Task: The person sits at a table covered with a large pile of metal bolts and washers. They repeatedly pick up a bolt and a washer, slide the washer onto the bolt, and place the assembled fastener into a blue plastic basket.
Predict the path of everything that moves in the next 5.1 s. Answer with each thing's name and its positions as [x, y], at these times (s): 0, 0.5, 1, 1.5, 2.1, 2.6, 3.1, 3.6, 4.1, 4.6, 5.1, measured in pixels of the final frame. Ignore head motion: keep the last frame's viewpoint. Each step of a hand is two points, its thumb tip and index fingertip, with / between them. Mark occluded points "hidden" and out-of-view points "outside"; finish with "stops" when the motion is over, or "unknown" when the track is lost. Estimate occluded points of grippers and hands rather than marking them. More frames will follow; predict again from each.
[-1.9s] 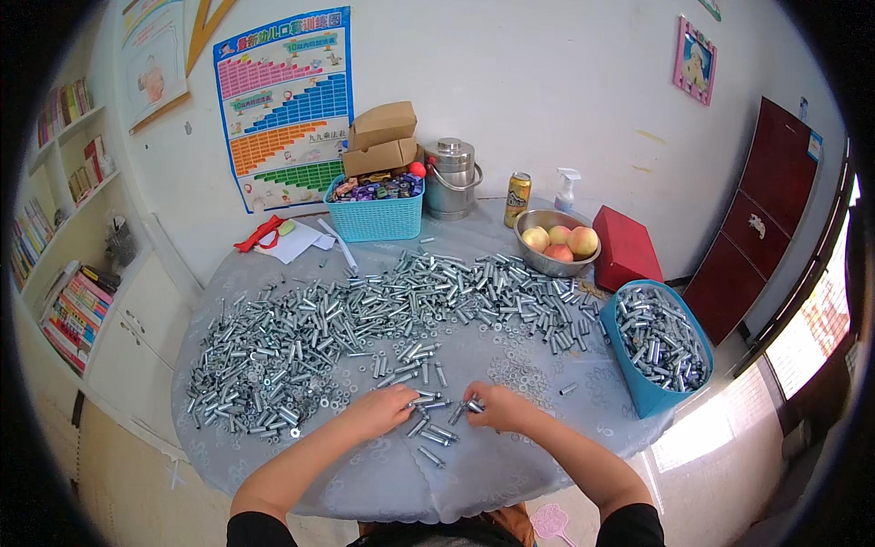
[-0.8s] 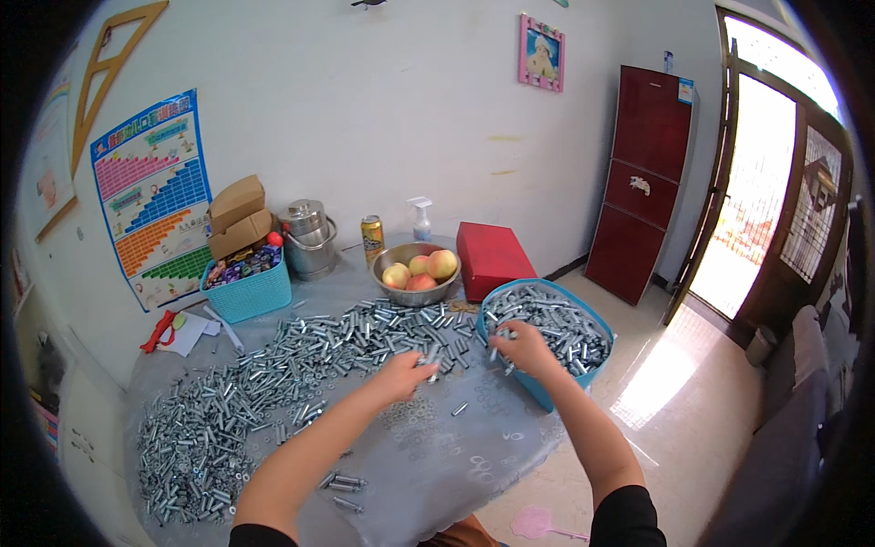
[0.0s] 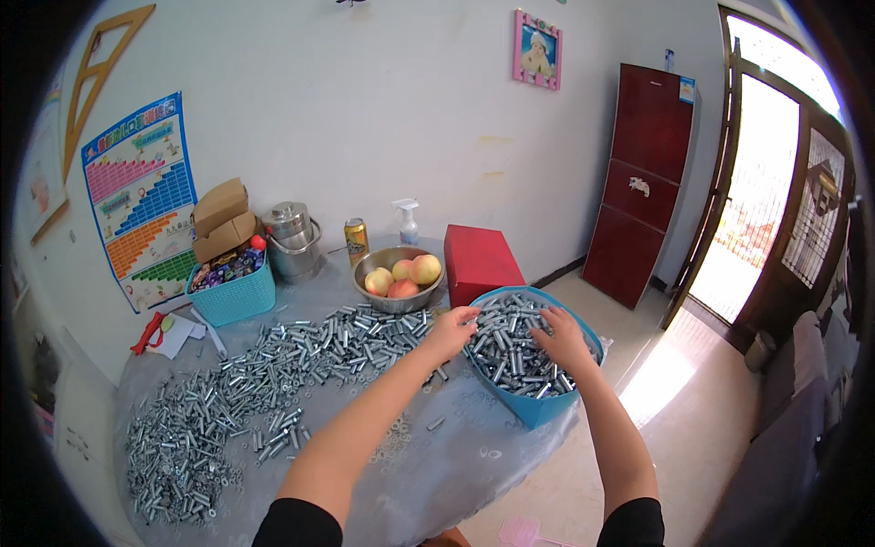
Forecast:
handful of silver bolts: hidden hidden hidden [300, 416] [310, 412] [301, 420] [314, 398] [344, 410] [332, 417] [316, 429] [352, 410]
handful of silver bolts: hidden hidden [258, 441] [277, 439] [298, 438] [284, 439] [277, 453] [301, 433] [302, 451] [315, 461] [311, 460]
left hand: [471, 332]/[474, 315] [275, 417]/[275, 407] [261, 450]/[256, 438] [284, 445]/[277, 435] [298, 449]/[293, 440] [281, 443]/[279, 436] [279, 456]/[271, 451] [304, 440]/[293, 438] [301, 453]/[294, 448] [306, 466]/[306, 456] [309, 466]/[304, 456]
right hand: [536, 337]/[542, 317] [400, 414]/[393, 402] [300, 426]/[282, 420] [312, 417]/[310, 405] [318, 420]/[306, 404] [311, 431]/[304, 411] [310, 409]/[321, 401] [341, 420]/[348, 411] [327, 428]/[343, 420] [311, 446]/[328, 430] [346, 418]/[367, 412]

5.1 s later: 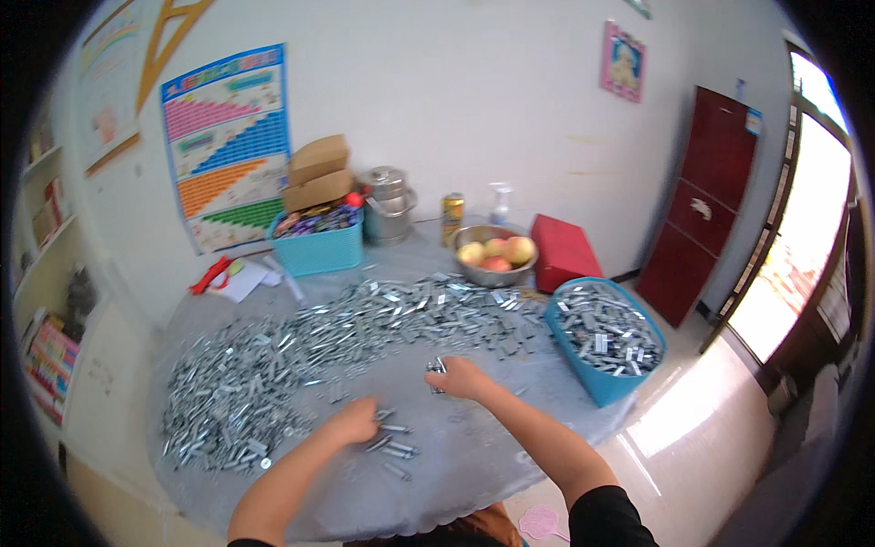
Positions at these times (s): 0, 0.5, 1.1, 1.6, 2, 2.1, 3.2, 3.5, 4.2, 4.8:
handful of silver bolts: [436, 371] [606, 339] [636, 340] hidden hidden hidden hidden hidden hidden hidden
handful of silver bolts: [380, 417] [499, 347] [585, 325] hidden hidden hidden hidden hidden hidden hidden
handful of silver bolts: hidden hidden hidden [395, 427] [393, 427] [399, 424] [404, 442] [458, 401] [618, 310] hidden
handful of silver bolts: [394, 453] [394, 453] [394, 453] [394, 453] [395, 454] [394, 455] [369, 481] [375, 480] [559, 312] hidden
left hand: [378, 423]/[373, 413] [503, 359]/[494, 348] [588, 335]/[587, 312] [398, 406]/[396, 389] [380, 449]/[373, 441] [380, 451]/[373, 442] [364, 486]/[376, 481] [368, 485]/[379, 478] [556, 311]/[557, 313] [484, 383]/[489, 375]
right hand: [431, 377]/[447, 375] [602, 351]/[612, 340] [631, 350]/[634, 332] [508, 398]/[501, 387] [400, 431]/[396, 420] [404, 431]/[402, 421] [409, 456]/[414, 445] [451, 413]/[456, 412] [614, 311]/[618, 315] [581, 319]/[581, 307]

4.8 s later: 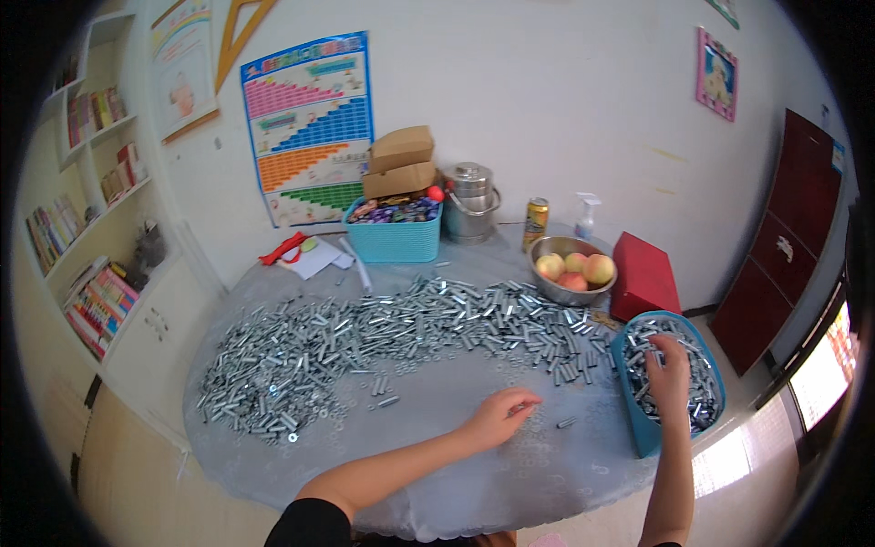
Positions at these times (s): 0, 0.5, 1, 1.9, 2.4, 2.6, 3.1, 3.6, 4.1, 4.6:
silver threaded bolt: hidden hidden [354, 361] [419, 405] [422, 417] [422, 414] [405, 406] [408, 404] [399, 400] [399, 400]
silver metal sleeve: [388, 402] [388, 402] [397, 400] [430, 394] [421, 417] [422, 413] [406, 403] [407, 401] [398, 397] [398, 396]
scattered silver washers: [517, 411] [517, 411] [517, 411] [517, 411] [517, 411] [517, 411] [504, 405] [494, 398] [450, 400] [450, 400]
left hand: [530, 408]/[538, 400] [361, 381]/[366, 376] [370, 372]/[368, 371] [412, 405]/[421, 404] [415, 407]/[424, 405] [414, 406]/[424, 405] [400, 400]/[408, 408] [399, 398]/[409, 404] [391, 395]/[400, 400] [392, 396]/[402, 400]
right hand: [646, 358]/[649, 345] [426, 409]/[420, 397] [412, 406]/[410, 394] [439, 401]/[447, 382] [417, 424]/[418, 411] [420, 421]/[422, 409] [483, 424]/[506, 392] [469, 402]/[506, 378] [467, 423]/[502, 393] [460, 426]/[504, 402]

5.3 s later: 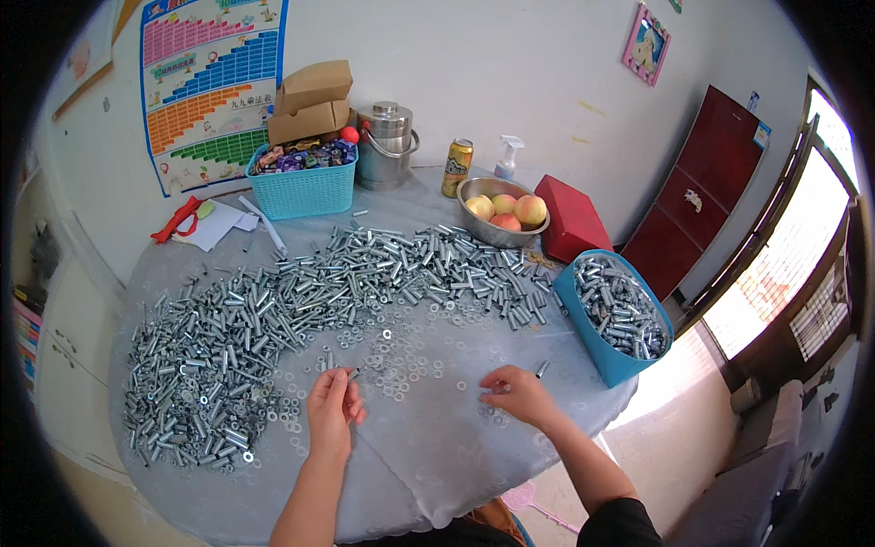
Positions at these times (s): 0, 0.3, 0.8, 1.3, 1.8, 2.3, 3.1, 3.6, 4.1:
right hand: [477, 403]/[478, 385] [484, 414]/[488, 395] [483, 414]/[482, 404] [485, 423]/[488, 407] [484, 423]/[484, 413] [482, 420]/[481, 411] [495, 413]/[502, 399] [490, 416]/[492, 403] [435, 354]/[430, 343]

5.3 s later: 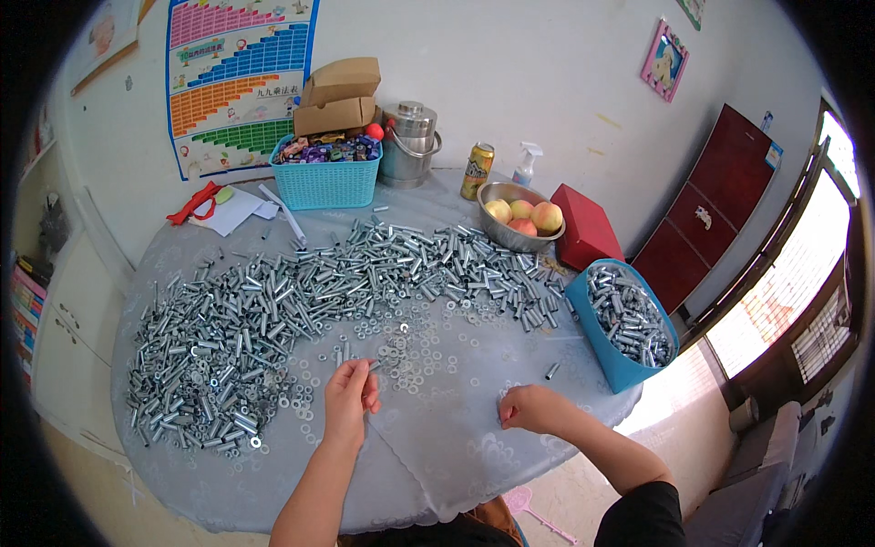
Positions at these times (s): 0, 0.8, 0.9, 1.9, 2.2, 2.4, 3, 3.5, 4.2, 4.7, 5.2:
small silver nut: hidden hidden hidden hidden hidden hidden [464, 331] [399, 367] [406, 386] [407, 371] [403, 384]
right hand: [507, 426]/[509, 418] [486, 396]/[486, 385] [482, 392]/[483, 380] [505, 363]/[510, 353] [495, 360]/[499, 352] [457, 336]/[458, 332] [459, 341]/[460, 329] [404, 366]/[399, 360] [411, 390]/[409, 379] [413, 374]/[412, 367] [409, 387]/[409, 377]

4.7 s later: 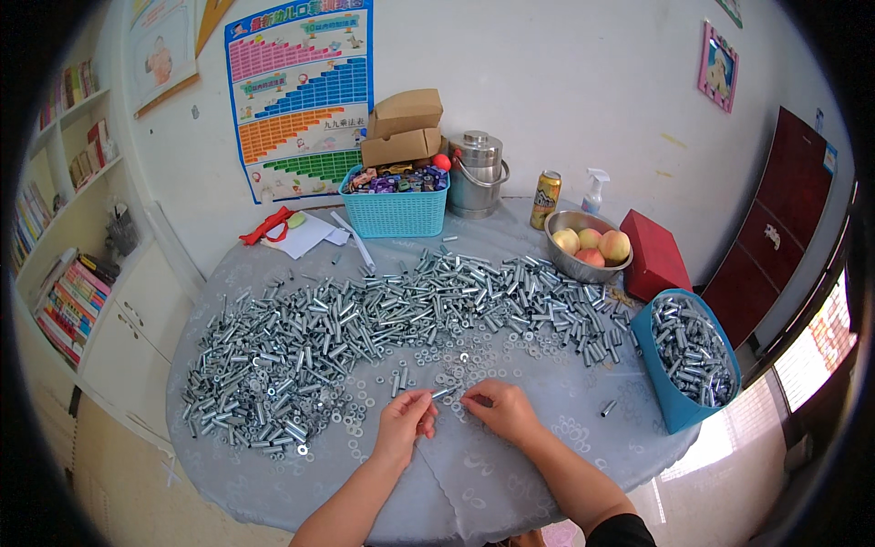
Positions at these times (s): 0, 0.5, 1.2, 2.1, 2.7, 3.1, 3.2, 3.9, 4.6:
silver threaded bolt: [435, 397] [436, 396] [444, 403] [447, 406] [448, 405] [450, 410] [452, 409] [448, 399] [408, 372]
silver metal sleeve: [440, 394] [441, 393] [449, 402] [452, 405] [452, 404] [454, 409] [456, 406] [452, 396] [412, 367]
left hand: [426, 397]/[434, 396] [427, 397]/[434, 396] [432, 400]/[440, 405] [436, 404]/[444, 410] [439, 404]/[444, 414] [442, 408]/[447, 416] [440, 407]/[447, 415] [439, 404]/[445, 398] [394, 377]/[402, 372]
right hand: [467, 403]/[467, 396] [462, 415]/[464, 405] [469, 397]/[466, 397] [467, 397]/[463, 393] [468, 394]/[467, 391] [466, 397]/[466, 392] [470, 390]/[467, 387] [467, 394]/[466, 385] [420, 385]/[421, 374]

